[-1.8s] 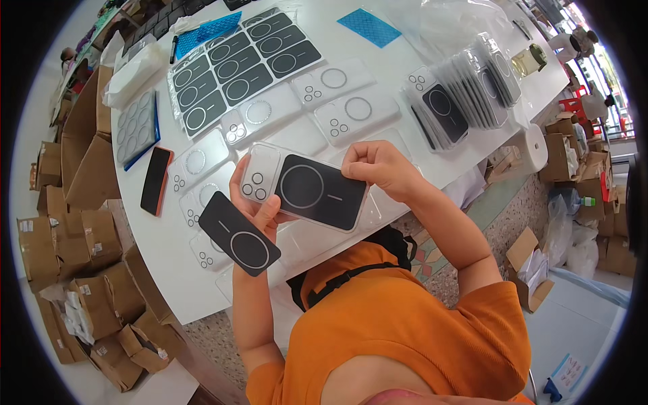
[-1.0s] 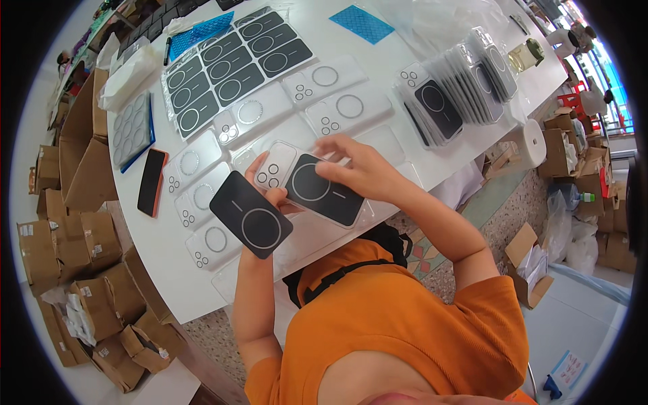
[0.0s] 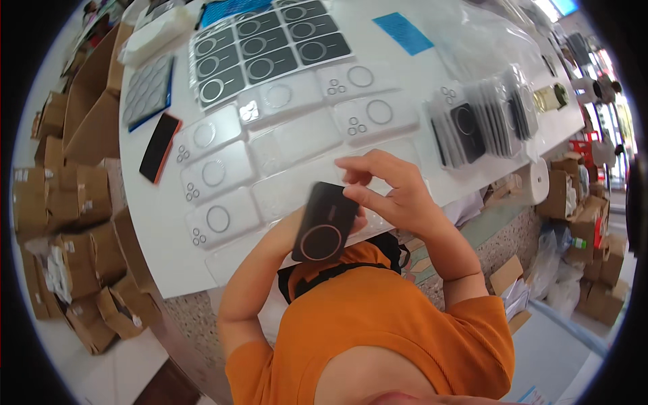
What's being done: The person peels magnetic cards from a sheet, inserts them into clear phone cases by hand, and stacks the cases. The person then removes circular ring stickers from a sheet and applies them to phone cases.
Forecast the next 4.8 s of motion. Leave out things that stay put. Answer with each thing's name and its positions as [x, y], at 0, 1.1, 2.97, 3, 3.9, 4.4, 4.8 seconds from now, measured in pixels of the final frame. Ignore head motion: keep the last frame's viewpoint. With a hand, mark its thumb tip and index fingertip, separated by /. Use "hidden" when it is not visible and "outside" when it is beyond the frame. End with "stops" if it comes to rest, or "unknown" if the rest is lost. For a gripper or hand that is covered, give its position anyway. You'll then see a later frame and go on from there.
black magnetic card with ring: [326, 222] [237, 214] [241, 212] [240, 213] [241, 187] [283, 199] [305, 202]
clear phone case: [222, 219] [231, 219] [234, 216] [233, 216] [227, 190] [267, 197] [290, 197]
left hand: [359, 227]/[354, 222] [227, 244]/[200, 212] [248, 233]/[232, 196] [248, 232]/[232, 196] [208, 213]/[171, 192] [245, 210]/[220, 176] [267, 207]/[241, 166]
right hand: [356, 188]/[347, 160] [253, 193]/[258, 192] [254, 196]/[259, 190] [254, 195]/[258, 189] [275, 203]/[273, 175] [324, 176]/[308, 176] [330, 181]/[332, 189]

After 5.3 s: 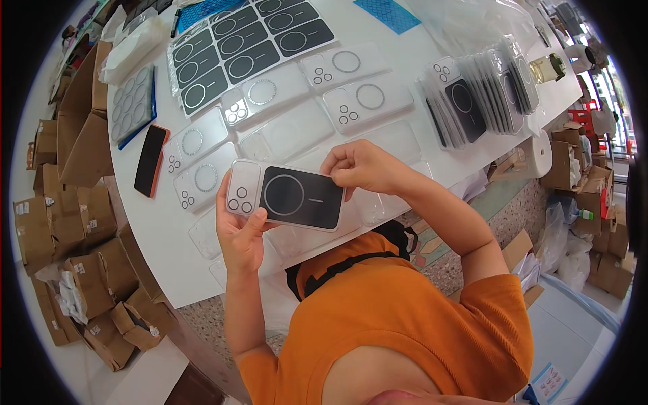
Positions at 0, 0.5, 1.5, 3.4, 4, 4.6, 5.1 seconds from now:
black magnetic card with ring: [301, 198] [301, 205] [299, 225] [320, 225] [321, 226] [329, 230] [331, 233]
clear phone case: [285, 195] [286, 201] [304, 240] [322, 232] [323, 232] [329, 237] [331, 239]
left hand: [264, 209]/[236, 171] [261, 212]/[236, 175] [252, 208]/[312, 194] [302, 225]/[306, 188] [304, 225]/[299, 188] [334, 235]/[293, 191] [343, 241]/[303, 193]
right hand: [335, 178]/[327, 181] [340, 187]/[326, 187] [287, 197]/[274, 177] [323, 202]/[318, 198] [319, 204]/[314, 196] [328, 208]/[318, 200] [332, 209]/[323, 202]

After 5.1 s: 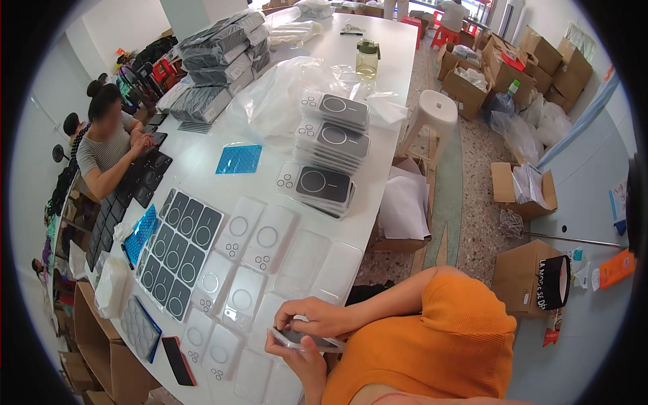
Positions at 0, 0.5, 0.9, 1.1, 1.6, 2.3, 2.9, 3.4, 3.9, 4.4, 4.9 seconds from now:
black magnetic card with ring: [304, 338] [306, 336] [310, 333] [310, 332] [312, 340] [317, 338] [312, 326] [310, 335] [319, 330] [271, 300] [286, 306]
clear phone case: [307, 341] [309, 339] [312, 336] [311, 336] [312, 342] [323, 344] [318, 332] [315, 339] [324, 335] [264, 308] [274, 309]
left hand: [305, 339]/[273, 327] [312, 337]/[275, 327] [330, 336]/[280, 325] [320, 339]/[281, 320] [301, 350]/[292, 321] [311, 331]/[306, 323] [302, 338]/[279, 324] [282, 337]/[276, 334] [282, 317]/[280, 323] [276, 322]/[257, 314] [274, 325]/[263, 312]
right hand: [293, 325]/[284, 325] [296, 322]/[288, 324] [298, 322]/[295, 316] [299, 319]/[296, 310] [307, 321]/[299, 316] [315, 328]/[313, 324] [293, 302]/[295, 299] [303, 315]/[284, 305] [292, 312]/[293, 311] [283, 272]/[273, 269] [284, 278]/[295, 277]

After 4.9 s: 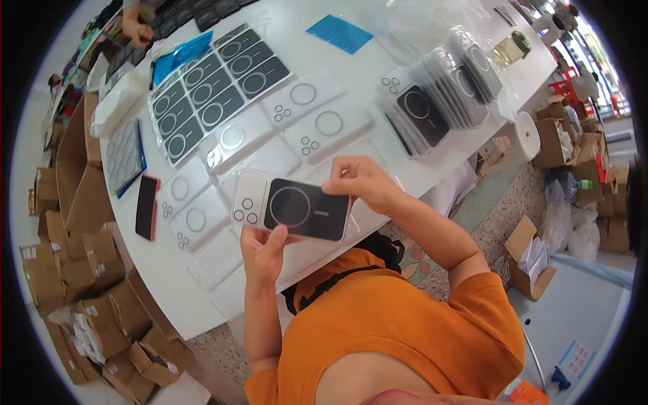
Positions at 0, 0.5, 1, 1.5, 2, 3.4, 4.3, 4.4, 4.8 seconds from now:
black magnetic card with ring: [307, 210] [338, 154] [430, 107] stops
clear phone case: [292, 206] [325, 150] [421, 99] stops
left hand: [282, 224]/[277, 202] [323, 188]/[319, 161] [183, 175]/[181, 168] [176, 163]/[173, 160] [176, 149]/[175, 145] [166, 131]/[171, 136] [168, 136]/[170, 139] [169, 136]/[171, 140] [171, 132]/[178, 140]
right hand: [326, 179]/[337, 185] [350, 178]/[331, 148] [330, 124]/[324, 91] [192, 154]/[183, 140] [179, 151]/[173, 141] [179, 147]/[171, 135] [177, 145]/[168, 139] [177, 146]/[168, 139] [182, 134]/[175, 133]

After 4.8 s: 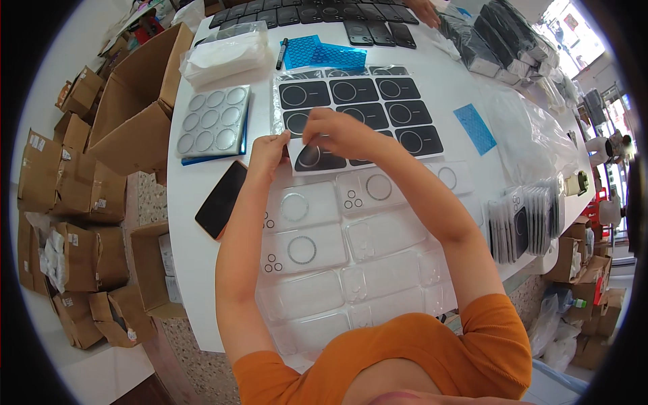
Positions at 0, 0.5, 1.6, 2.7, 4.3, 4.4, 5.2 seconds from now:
black magnetic card with ring: [320, 157] [374, 206] [321, 250] [319, 247] [324, 251] stops
left hand: [290, 130]/[292, 143] [342, 191]/[324, 174] [292, 277]/[277, 239] [293, 274]/[296, 236] [328, 270]/[316, 235] [328, 270]/[317, 234] [328, 268]/[323, 228]
right hand: [318, 146]/[313, 141] [381, 186]/[370, 178] [345, 235]/[351, 235] [344, 234]/[348, 234] [346, 242]/[350, 240] [345, 243]/[350, 240] [355, 248]/[349, 245]

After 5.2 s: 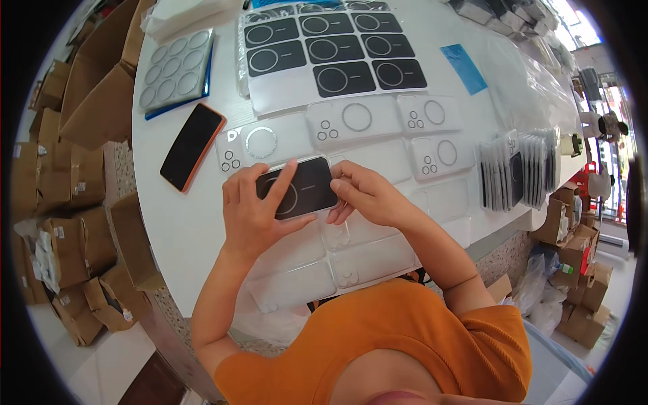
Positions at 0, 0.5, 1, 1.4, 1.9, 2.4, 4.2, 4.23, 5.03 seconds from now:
clear phone case: [281, 190] [316, 160] [369, 183] [380, 180] [356, 178] [394, 184] [577, 222] stops
black magnetic card with ring: [298, 188] [334, 162] [385, 190] [392, 188] [365, 188] [402, 197] [575, 229] stops
left hand: [304, 212]/[293, 165] [297, 182]/[275, 152] [349, 199]/[339, 167] [354, 192]/[344, 160] [333, 157]/[325, 141] [369, 183]/[365, 164] unknown
right hand: [333, 188]/[326, 185] [377, 186]/[361, 162] [422, 177]/[411, 175] [433, 186]/[418, 180] [406, 223]/[404, 196] [423, 230]/[434, 196] [531, 189]/[547, 176] [537, 188]/[554, 176] [586, 176]/[594, 174]

